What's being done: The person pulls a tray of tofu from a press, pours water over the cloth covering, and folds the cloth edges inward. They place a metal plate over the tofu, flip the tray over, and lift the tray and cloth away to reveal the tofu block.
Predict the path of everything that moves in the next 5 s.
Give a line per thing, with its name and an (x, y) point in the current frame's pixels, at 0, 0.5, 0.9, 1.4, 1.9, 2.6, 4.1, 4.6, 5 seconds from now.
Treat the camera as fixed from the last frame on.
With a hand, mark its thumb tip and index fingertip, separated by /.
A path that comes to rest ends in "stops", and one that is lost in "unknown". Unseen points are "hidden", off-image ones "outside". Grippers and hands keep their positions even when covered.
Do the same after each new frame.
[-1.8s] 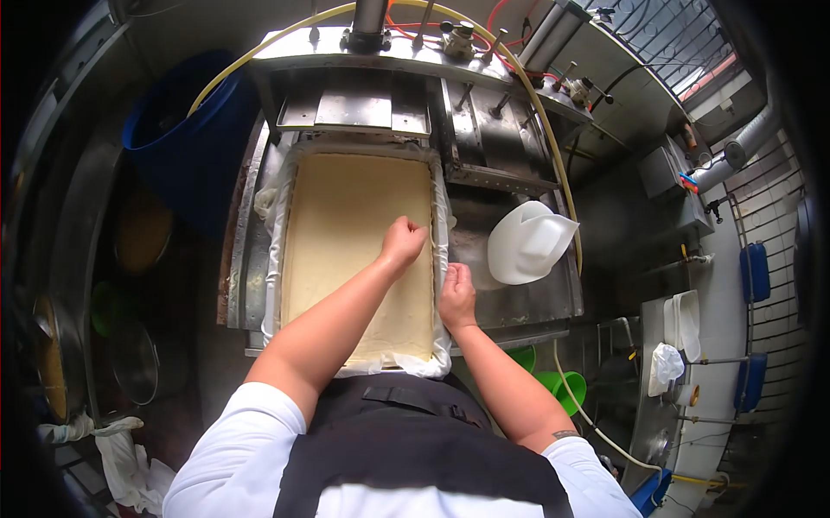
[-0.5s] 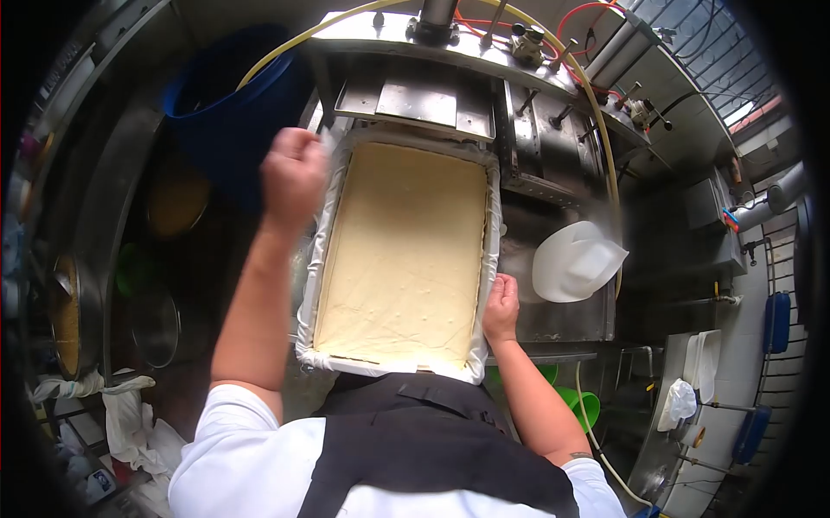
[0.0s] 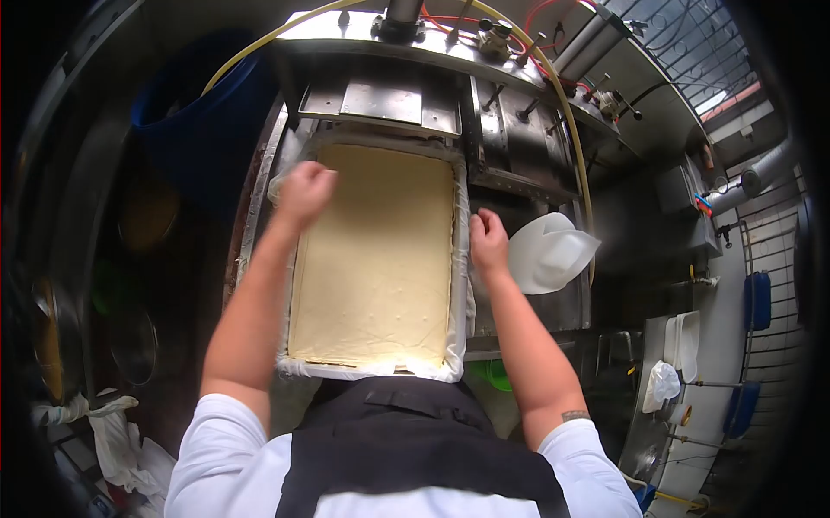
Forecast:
white lining cloth: (456, 339) (460, 303) (460, 294) stops
left hand: (332, 168)/(326, 170) (452, 189)/(452, 192) (455, 188)/(452, 194) (442, 186)/(434, 191) (449, 206)/(450, 208) (454, 209)/(453, 215) (456, 207)/(450, 212) (455, 203)/(452, 209) (447, 212)/(445, 218)
right hand: (475, 214)/(479, 210) (471, 179)/(469, 185) (472, 175)/(467, 180) (472, 177)/(468, 181) (463, 200)/(463, 204) stops

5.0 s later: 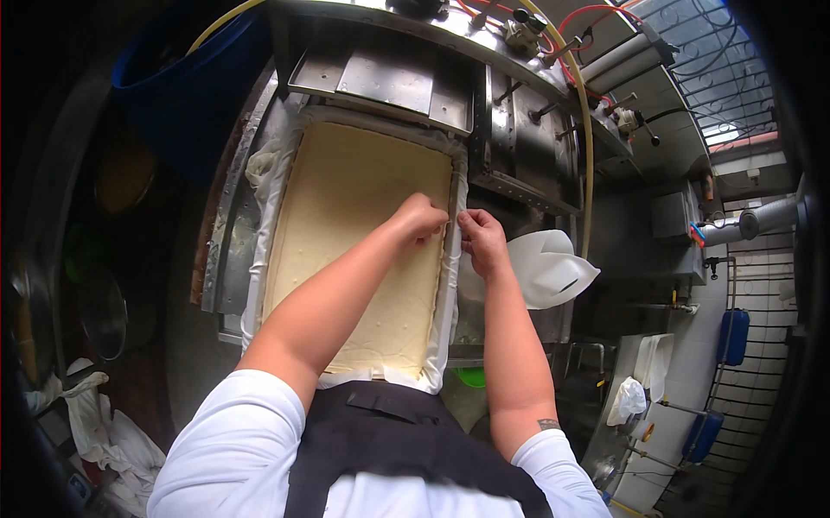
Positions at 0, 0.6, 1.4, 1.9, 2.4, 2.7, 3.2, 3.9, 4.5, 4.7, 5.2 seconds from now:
white lining cloth: (445, 308) (444, 310) (444, 312) (446, 319) (444, 328) (438, 350) (363, 388) (387, 402) (338, 388) (334, 385) (340, 377)
pale tofu block: (353, 233) (353, 233) (353, 233) (353, 233) (353, 233) (353, 233) (360, 260) stops
left hand: (443, 215)/(439, 221) (448, 221)/(446, 227) (452, 219)/(447, 224) (334, 155)/(337, 157) (207, 180)/(209, 176) (425, 306)/(420, 293) (298, 388)/(306, 376) (304, 391)/(309, 384) (285, 389)/(288, 388) (283, 386)/(282, 383) (277, 207)/(266, 221)
right hand: (461, 209)/(458, 212) (461, 210)/(459, 213) (461, 211)/(457, 213) (460, 210)/(457, 214) (458, 228)/(450, 230) (453, 279)/(445, 275) (404, 403)/(412, 380) (441, 427)/(445, 427) (381, 405)/(383, 404) (381, 400)/(383, 394) (444, 239)/(463, 228)

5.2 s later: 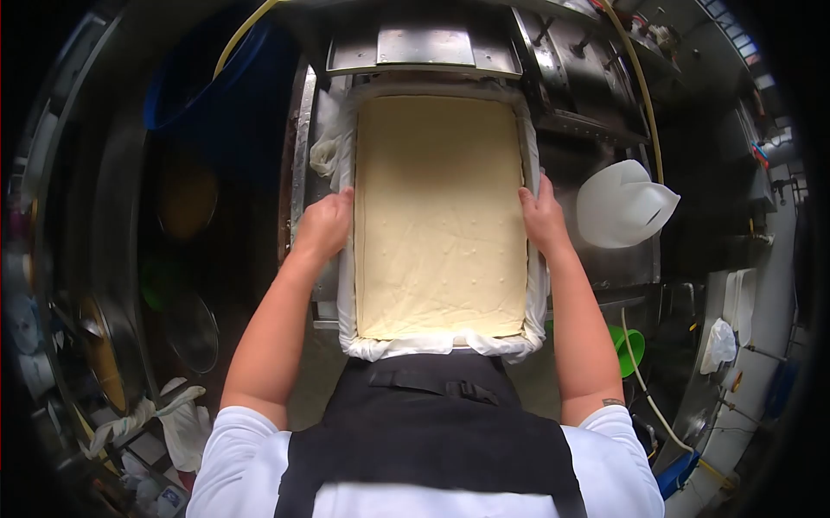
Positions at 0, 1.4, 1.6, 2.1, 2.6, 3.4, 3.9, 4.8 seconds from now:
perforated metal tofu tray: (441, 218) (437, 223) (435, 219) (432, 201) (442, 175) stops
white lining cloth: (441, 344) (448, 362) (442, 352) (421, 310) (389, 304) (409, 256) stops
pale tofu block: (441, 218) (437, 223) (435, 218) (434, 202) (466, 173) stops
white plastic jug scoop: (624, 205) (624, 205) (624, 205) (624, 205) (624, 203) (253, 333) (88, 145) (175, 75)
flat metal plate: hidden hidden hidden hidden hidden (105, 135) (105, 135) (118, 113)
left hand: (349, 186)/(342, 203) (358, 112)/(341, 112) (354, 267)/(345, 258) (358, 350)/(355, 341) (338, 391)/(336, 396) (268, 419)/(269, 416) (207, 418)/(211, 414) (142, 329)/(150, 333)
right hand: (523, 185)/(539, 172) (516, 100)/(522, 92) (530, 254)/(523, 243) (524, 347)/(539, 305) (647, 220)/(676, 210) (193, 347)/(201, 340) (98, 265)/(81, 254) (125, 138)/(132, 116)

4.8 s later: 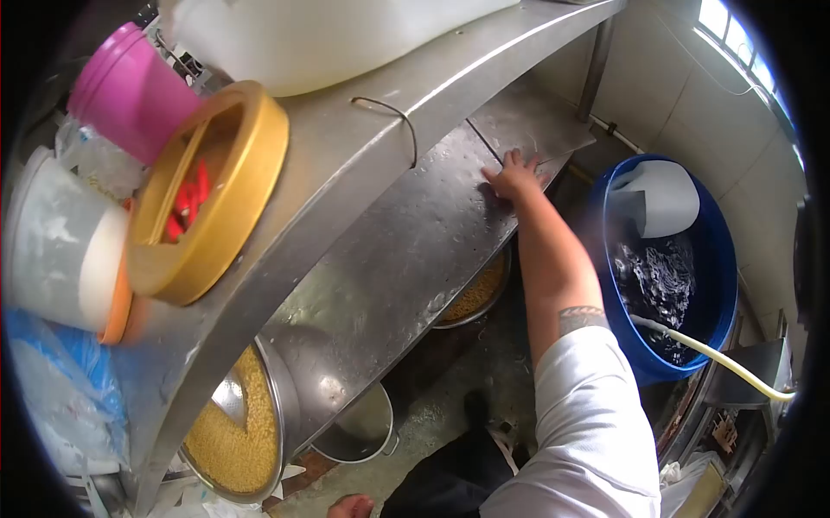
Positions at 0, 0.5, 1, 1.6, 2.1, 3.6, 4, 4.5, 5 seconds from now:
perforated metal tofu tray: (694, 492) (694, 492) (694, 492) (694, 492) (694, 492) outside outside outside outside
white lining cloth: (674, 482) (674, 482) (674, 482) (674, 482) (674, 482) outside outside outside outside
flat metal plate: (525, 129) (440, 338) hidden hidden hidden hidden hidden hidden outside
left hand: (370, 502)/(367, 498) outside/(353, 516) outside unknown
right hand: (486, 165)/(512, 144) (424, 402)/(422, 397) outside unknown

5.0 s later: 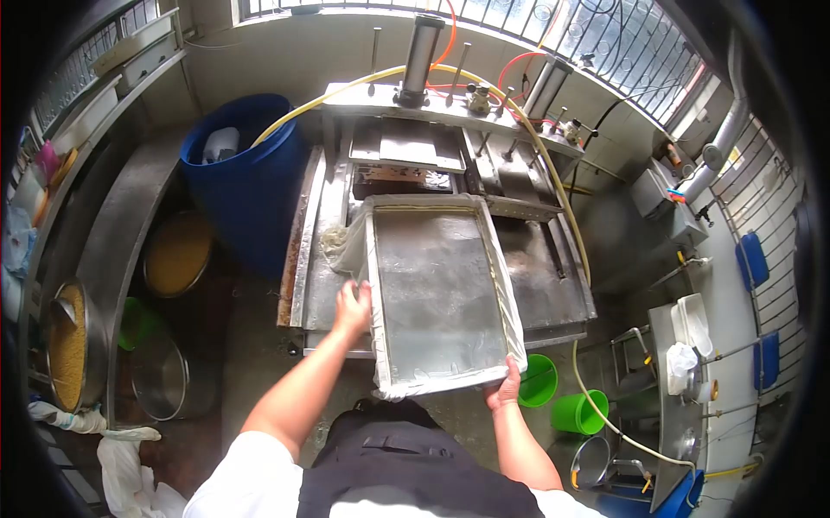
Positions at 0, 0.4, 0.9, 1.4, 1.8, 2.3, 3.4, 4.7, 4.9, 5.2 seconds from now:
perforated metal tofu tray: (438, 293) (440, 294) (439, 293) (438, 293) (439, 290) (440, 294) (436, 292) (457, 289) (455, 296) (468, 313)
white lining cloth: (447, 381) (447, 385) (447, 380) (444, 378) (450, 377) (448, 379) (463, 374) (481, 384) (472, 389) (477, 408)
flat metal plate: (438, 293) (439, 293) (440, 294) (444, 294) (446, 291) (445, 296) (436, 295) (459, 290) (455, 296) (467, 313)
left hand: (367, 284)/(353, 280) (354, 263)/(348, 248) (359, 285)/(363, 290) (369, 378)/(368, 387) (400, 348)/(369, 326) (395, 356)/(370, 329) (395, 370)/(364, 336) (415, 384)/(378, 352) (405, 384)/(368, 351) (412, 378)/(386, 339)
right hand: (510, 353)/(501, 347) (502, 357)/(494, 355) (504, 352)/(496, 348) (516, 353)/(500, 345) (518, 350)/(497, 344) (504, 355)/(496, 349) (519, 347)/(495, 338) (535, 344)/(542, 336) (530, 354)/(533, 346) (527, 387)/(520, 371)

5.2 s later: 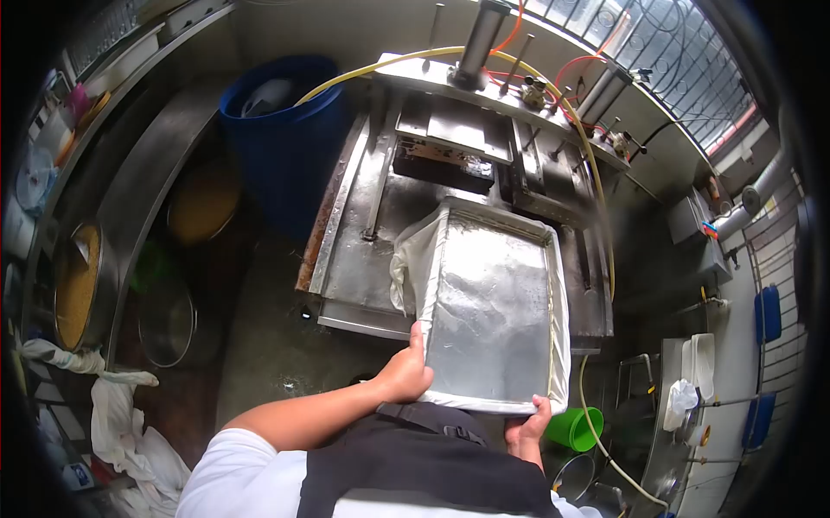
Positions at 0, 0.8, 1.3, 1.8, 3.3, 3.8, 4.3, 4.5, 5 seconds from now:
perforated metal tofu tray: (493, 308) (496, 302) (500, 310) (494, 321) (483, 272) (469, 271) (460, 263) stops
white lining cloth: (482, 405) (472, 394) (477, 389) (469, 410) (414, 280) (415, 282) (420, 276) stops
flat metal plate: (493, 308) (496, 302) (500, 310) (494, 321) hidden hidden (413, 363) (413, 363) (404, 364)
left hand: (426, 366)/(406, 321) (425, 361)/(414, 317) (428, 341)/(414, 300) (417, 364)/(403, 319) (440, 272)/(471, 262) (407, 292)/(435, 286) (381, 314)/(413, 333) (385, 316)/(410, 330) (377, 326)/(389, 351)
right hand: (537, 395)/(533, 377) (528, 384)/(519, 374) (533, 381)/(532, 370) (525, 404)/(522, 390) (439, 351)/(417, 331) (435, 343)/(418, 328) (459, 339)/(452, 312) (462, 343)/(456, 314) (448, 347)/(444, 317)

